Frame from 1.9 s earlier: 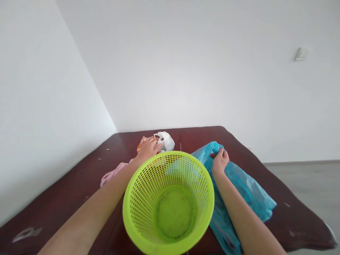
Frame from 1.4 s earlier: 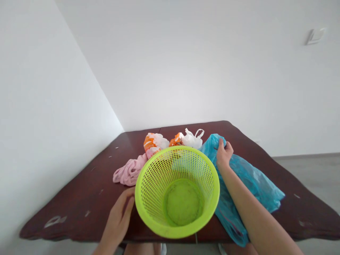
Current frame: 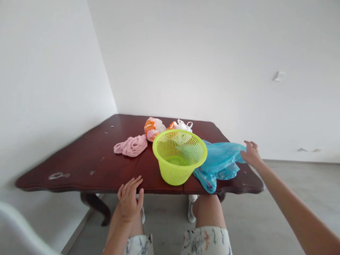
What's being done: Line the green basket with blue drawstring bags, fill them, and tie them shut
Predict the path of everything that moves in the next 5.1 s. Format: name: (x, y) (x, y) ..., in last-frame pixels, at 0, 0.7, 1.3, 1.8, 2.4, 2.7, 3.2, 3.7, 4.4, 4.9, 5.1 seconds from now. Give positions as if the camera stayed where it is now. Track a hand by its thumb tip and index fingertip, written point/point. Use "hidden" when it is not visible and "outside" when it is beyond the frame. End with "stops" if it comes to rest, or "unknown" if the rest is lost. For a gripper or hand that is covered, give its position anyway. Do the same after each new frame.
blue drawstring bag: (223, 154) (226, 159) (228, 158) (228, 158) (222, 152) (223, 151) (222, 154) (227, 161) (243, 186) outside outside
left hand: (140, 188)/(142, 180) (140, 189)/(142, 180) (141, 189)/(142, 180) (140, 189)/(142, 180) (140, 190)/(143, 180) (140, 190)/(143, 180) (141, 190)/(143, 180) (141, 190)/(144, 180) (141, 190)/(143, 181) (186, 254)/outside outside
right hand: (236, 151)/(239, 142) (207, 167)/(212, 159) (209, 161)/(216, 156) (211, 160)/(217, 156) (218, 144)/(218, 136) (204, 154)/(206, 146) (205, 173)/(204, 167) unknown

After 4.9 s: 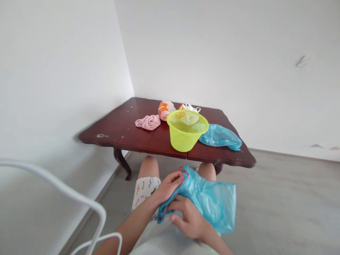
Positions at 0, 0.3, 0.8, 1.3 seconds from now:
blue drawstring bag: (202, 198) (185, 189) (187, 189) (188, 197)
left hand: (185, 176)/(181, 183) (191, 181)/(186, 184) (176, 166)/(172, 170) (166, 184)/(171, 193)
right hand: (168, 217)/(163, 215) (189, 185)/(181, 190) (199, 177)/(200, 189) (213, 181)/(208, 180)

